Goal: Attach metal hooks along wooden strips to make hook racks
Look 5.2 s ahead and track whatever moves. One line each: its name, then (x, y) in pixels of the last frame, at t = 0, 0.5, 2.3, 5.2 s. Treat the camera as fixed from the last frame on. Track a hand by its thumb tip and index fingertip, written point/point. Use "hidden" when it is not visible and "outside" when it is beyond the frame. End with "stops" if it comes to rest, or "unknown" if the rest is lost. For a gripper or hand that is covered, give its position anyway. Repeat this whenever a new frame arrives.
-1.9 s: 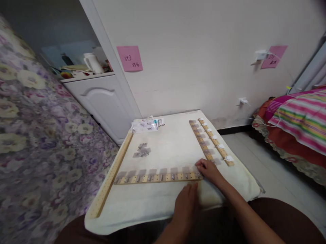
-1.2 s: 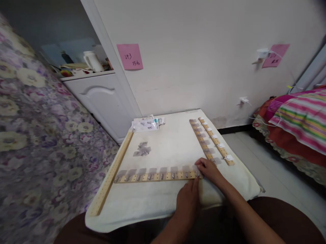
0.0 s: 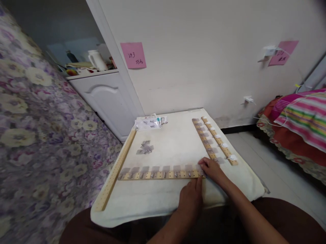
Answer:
wooden strip fitted with hooks: (161, 174) (161, 174) (160, 178) (191, 143)
left hand: (197, 193)/(201, 178) (198, 193)/(201, 178) (145, 204)/(145, 209) unknown
right hand: (203, 166)/(200, 166) (201, 170)/(199, 165) (160, 186)/(158, 177) (194, 151)/(196, 153)

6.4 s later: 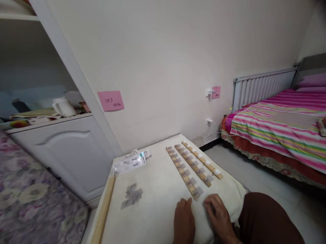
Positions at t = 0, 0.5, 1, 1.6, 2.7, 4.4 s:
perforated pale wooden strip: (103, 210) (103, 210) (103, 210) (98, 230) outside outside
left hand: (188, 215)/(192, 202) (190, 204)/(193, 193) (180, 225)/(184, 214) outside outside outside
right hand: (207, 204)/(206, 206) (205, 204)/(204, 207) (205, 209)/(204, 210) (204, 214)/(204, 214) (215, 217)/(212, 208) (219, 223)/(218, 214)

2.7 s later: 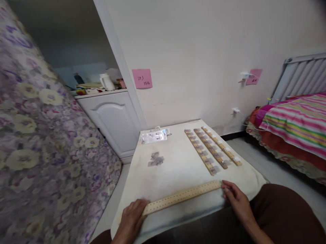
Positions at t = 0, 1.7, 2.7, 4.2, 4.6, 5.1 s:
perforated pale wooden strip: (183, 195) (184, 199) (178, 201) (184, 202) stops
metal hook with clear square pad: hidden hidden (158, 164) (152, 218) (157, 221) (147, 219)
left hand: (147, 214)/(151, 204) (128, 225)/(124, 211) (120, 225)/(124, 218) (147, 215)/(151, 220) (152, 215)/(157, 226) (144, 224)/(148, 233)
right hand: (226, 188)/(223, 182) (228, 193)/(228, 188) (164, 165)/(163, 166) (157, 211)/(158, 211) (156, 208)/(161, 210) (149, 210)/(148, 208)

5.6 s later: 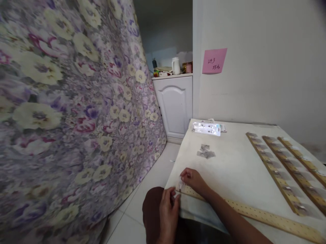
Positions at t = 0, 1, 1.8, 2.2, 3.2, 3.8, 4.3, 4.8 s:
left hand: (177, 195)/(176, 190) (179, 192)/(179, 188) (178, 192)/(179, 187) (178, 192)/(180, 184) stops

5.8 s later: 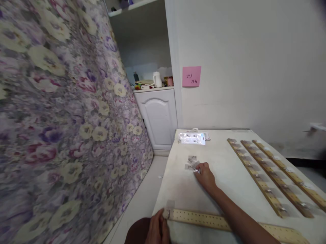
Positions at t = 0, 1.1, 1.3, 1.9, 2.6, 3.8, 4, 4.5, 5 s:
metal hook with clear square pad: (196, 169) (199, 176) (202, 178) (202, 206) (203, 226) (181, 215) stops
right hand: (197, 172)/(196, 170) (204, 177)/(202, 175) (209, 179)/(206, 178) (209, 202)/(207, 201) (207, 214)/(205, 213) (184, 207)/(181, 207) stops

